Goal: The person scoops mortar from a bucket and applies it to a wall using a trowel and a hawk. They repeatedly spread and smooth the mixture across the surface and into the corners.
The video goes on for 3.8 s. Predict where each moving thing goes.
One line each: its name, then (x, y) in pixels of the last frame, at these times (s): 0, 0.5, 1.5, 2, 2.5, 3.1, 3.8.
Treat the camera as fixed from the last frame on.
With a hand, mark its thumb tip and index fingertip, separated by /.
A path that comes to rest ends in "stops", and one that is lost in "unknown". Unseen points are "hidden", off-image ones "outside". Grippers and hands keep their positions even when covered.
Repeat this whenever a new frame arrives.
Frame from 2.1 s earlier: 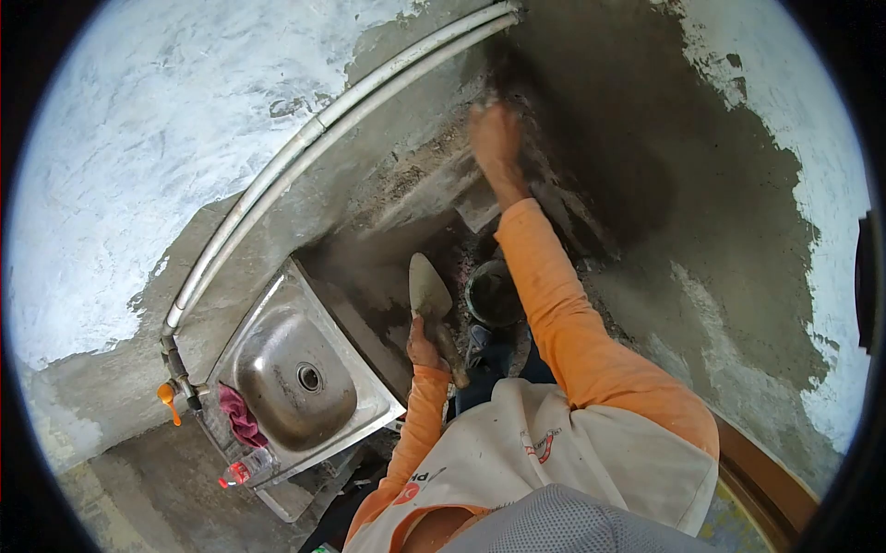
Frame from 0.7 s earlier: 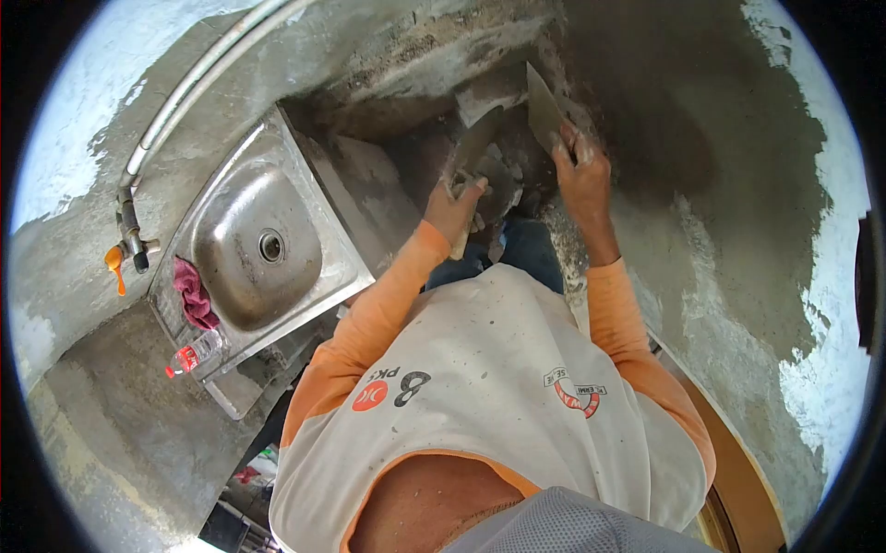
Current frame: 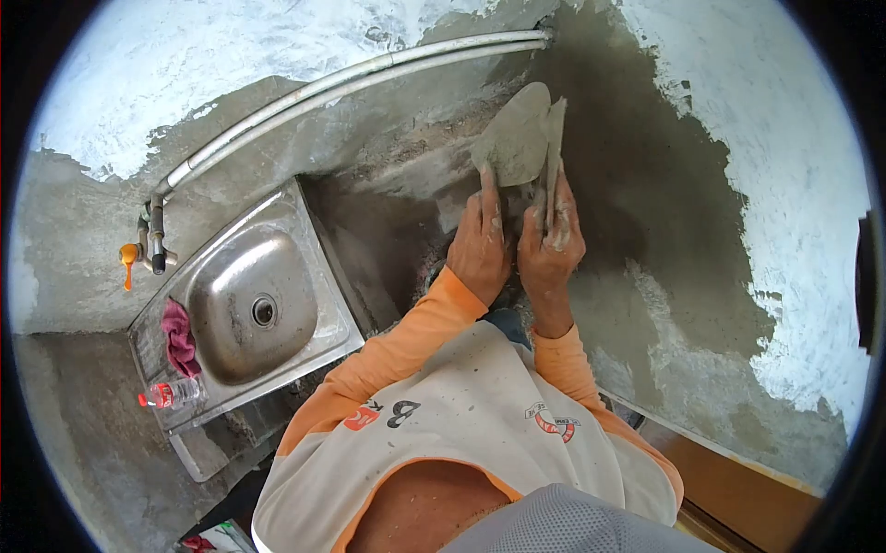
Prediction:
pointed steel trowel with wooden handle: (512, 148) (507, 145) (494, 167) (506, 202) (487, 191) (434, 198) (387, 279)
flat red plastic hawk coated in mortar: (555, 152) (567, 184) (631, 201) (567, 217) (500, 242) (523, 149) (500, 102)
left hand: (508, 234)/(484, 171) (488, 230)/(464, 167) (438, 224)/(450, 160) (452, 237)/(486, 183) (471, 214)/(467, 212) (415, 229)/(409, 214) (379, 294)/(365, 286)
right hand: (534, 205)/(559, 174) (568, 217)/(577, 201) (663, 193)/(652, 179) (584, 197)/(576, 193) (517, 232)/(507, 229) (539, 163)/(536, 155) (516, 96)/(520, 95)

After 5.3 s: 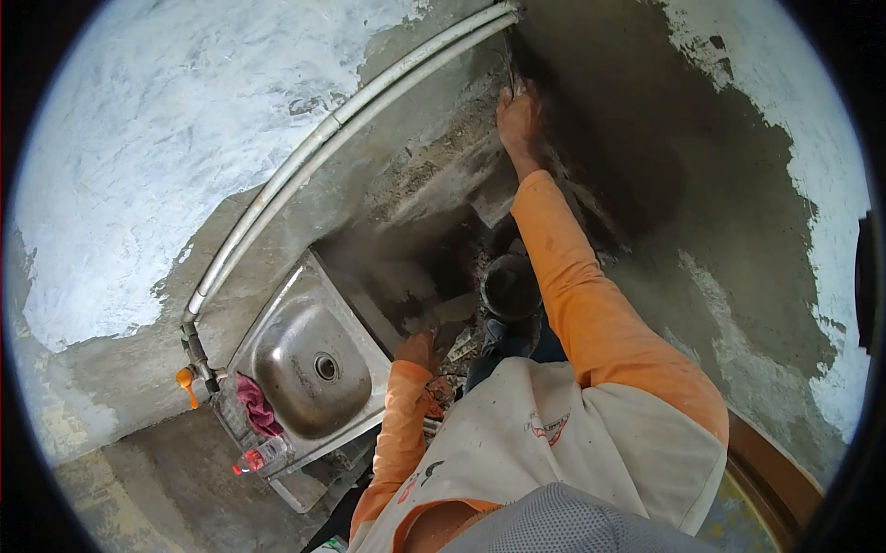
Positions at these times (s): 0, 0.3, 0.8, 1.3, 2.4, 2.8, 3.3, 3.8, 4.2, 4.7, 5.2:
pointed steel trowel with wooden handle: (450, 312) (449, 318) (453, 305) (454, 306) (463, 273) (477, 305) (554, 391) (533, 381) (534, 364) (520, 289) (513, 287)
flat red plastic hawk coated in mortar: (512, 76) (499, 63) (514, 74) (510, 70) (610, 298) (584, 296) (531, 354) (529, 406) (532, 409) (521, 381) (528, 328)
left hand: (446, 351)/(431, 336) (447, 354)/(432, 339) (447, 342)/(432, 327) (449, 345)/(435, 331) (467, 322)/(448, 303) (495, 341)/(470, 325) (535, 383)/(535, 374) (517, 422)/(530, 411) (519, 420)/(524, 405) (512, 393)/(508, 387) (530, 332)/(523, 324)
right hand: (501, 91)/(521, 87) (486, 78)/(500, 75) (500, 102)/(512, 97) (492, 84)/(499, 90) (622, 308)/(622, 301) (604, 308)/(601, 291) (549, 369)/(549, 358) (546, 410)/(535, 410) (540, 394)/(538, 391) (546, 305)/(551, 295) (518, 291)/(522, 288)

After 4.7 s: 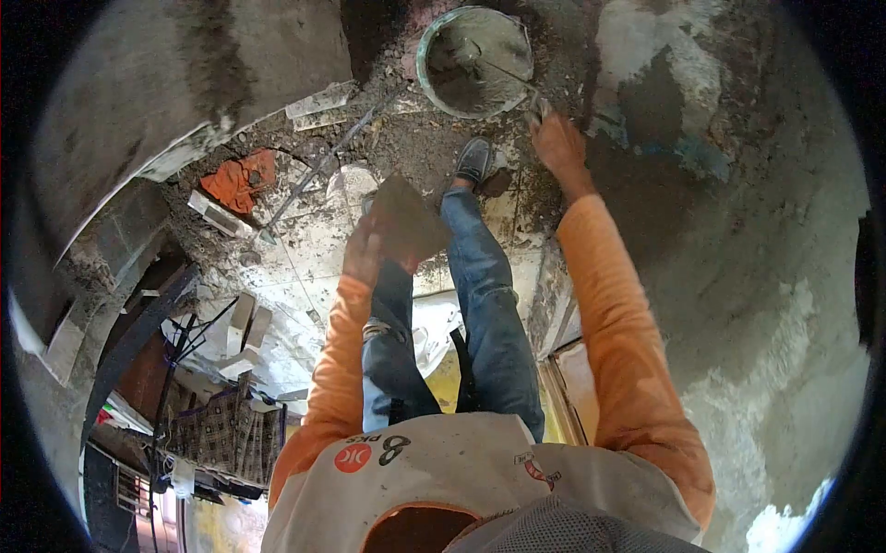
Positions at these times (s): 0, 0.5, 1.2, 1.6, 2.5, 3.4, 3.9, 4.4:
pointed steel trowel with wooden handle: (504, 72) (473, 64) (467, 74) (476, 82) (832, 212) (850, 234) hidden hidden
flat red plastic hawk coated in mortar: (406, 221) (460, 137) (470, 129) (465, 129) hidden hidden hidden hidden
left hand: (383, 237)/(378, 219) (462, 146)/(454, 125) (465, 142)/(466, 121) (458, 148)/(456, 127) unknown
right hand: (532, 125)/(544, 117) (479, 75)/(483, 75) (474, 82)/(487, 82) (507, 84)/(508, 86) (783, 299)/(819, 276) (810, 315)/(809, 279) unknown

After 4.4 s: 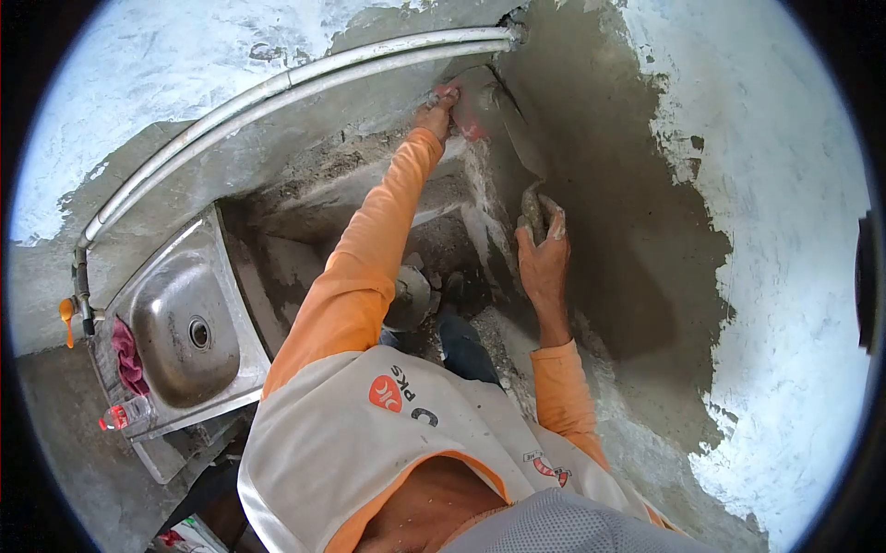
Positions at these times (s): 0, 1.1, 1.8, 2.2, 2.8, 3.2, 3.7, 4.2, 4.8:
pointed steel trowel with wooden handle: (523, 149) (509, 91) (502, 95) (510, 92) (500, 90) (511, 96) (502, 90) (518, 110) (519, 136)
right hand: (523, 228)/(546, 201) (508, 130)/(531, 120) (509, 126)/(525, 125) (511, 124)/(530, 123) (498, 124)/(515, 124) (509, 139)/(530, 127) (504, 124)/(517, 125) (505, 169)/(525, 156) (512, 200)/(535, 181)

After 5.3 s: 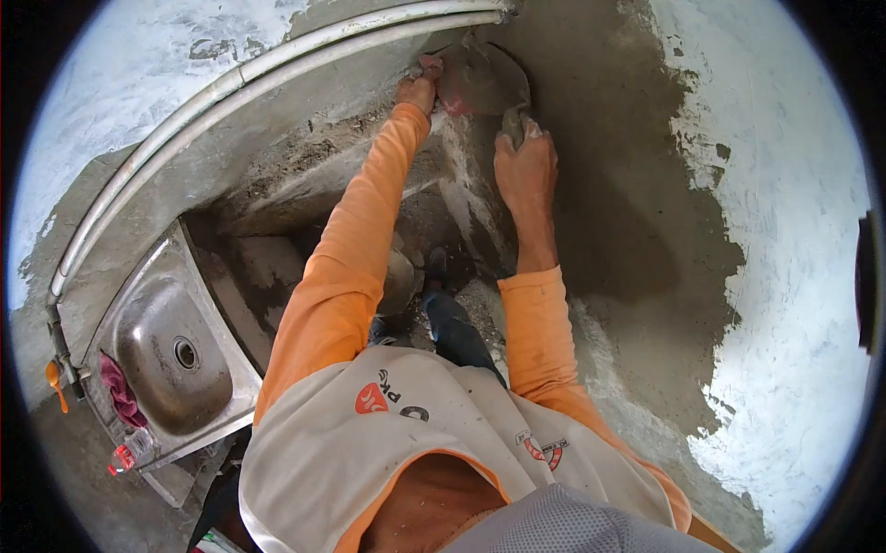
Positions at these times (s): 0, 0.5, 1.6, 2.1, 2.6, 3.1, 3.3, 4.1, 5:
pointed steel trowel with wooden handle: (507, 87) (501, 101) (484, 82) (501, 73) (506, 82) (489, 90) (488, 111) (455, 89) (450, 70)
flat red plastic hawk coated in mortar: (465, 82) (470, 89) (463, 88) (465, 88) (459, 94) (427, 129) (420, 137) (381, 227) (390, 238)
left hand: (437, 72)/(428, 76) (432, 82)/(428, 86) (434, 74)/(432, 89) (431, 75)/(434, 85) (427, 83)/(430, 85) (397, 123)/(401, 121) (389, 133)/(394, 130) (346, 228)/(352, 217) (357, 240)/(365, 230)
right hand: (503, 137)/(526, 128) (502, 168)/(533, 142) (478, 127)/(498, 118) (497, 125)/(516, 115) (491, 150)/(512, 133) (476, 141)/(498, 129) (475, 159)/(500, 144) (437, 142)/(455, 130) (441, 95)/(450, 86)

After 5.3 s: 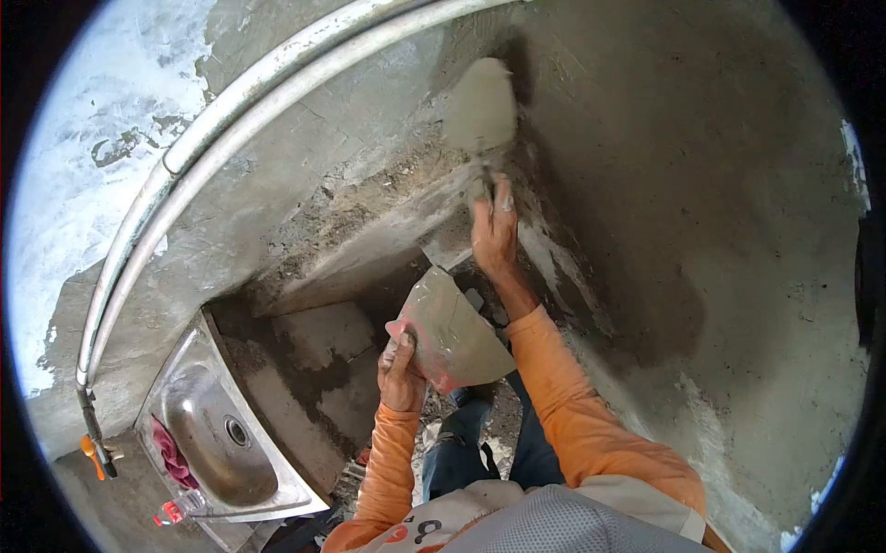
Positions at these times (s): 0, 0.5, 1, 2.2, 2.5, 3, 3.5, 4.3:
pointed steel trowel with wooden handle: (482, 119) (521, 66) (565, 94) (575, 135) (580, 214) (535, 283) (502, 104) (450, 162)
flat red plastic hawk coated in mortar: (448, 333) (444, 347) (458, 338) (444, 328) (436, 253) (459, 229) (433, 196) (357, 300)
left hand: (405, 340)/(414, 325) (401, 349)/(411, 336) (412, 342)/(423, 327) (406, 335)/(415, 313) (388, 273)/(396, 253) (409, 254)/(421, 237) (393, 226)/(401, 209) (310, 341)/(316, 322)
right hand: (469, 192)/(478, 171) (487, 127)/(522, 116) (504, 143)/(534, 136) (536, 187)/(558, 181) (561, 297)/(572, 283) (576, 324)/(581, 302) (505, 169)/(512, 153) (467, 221)/(458, 220)

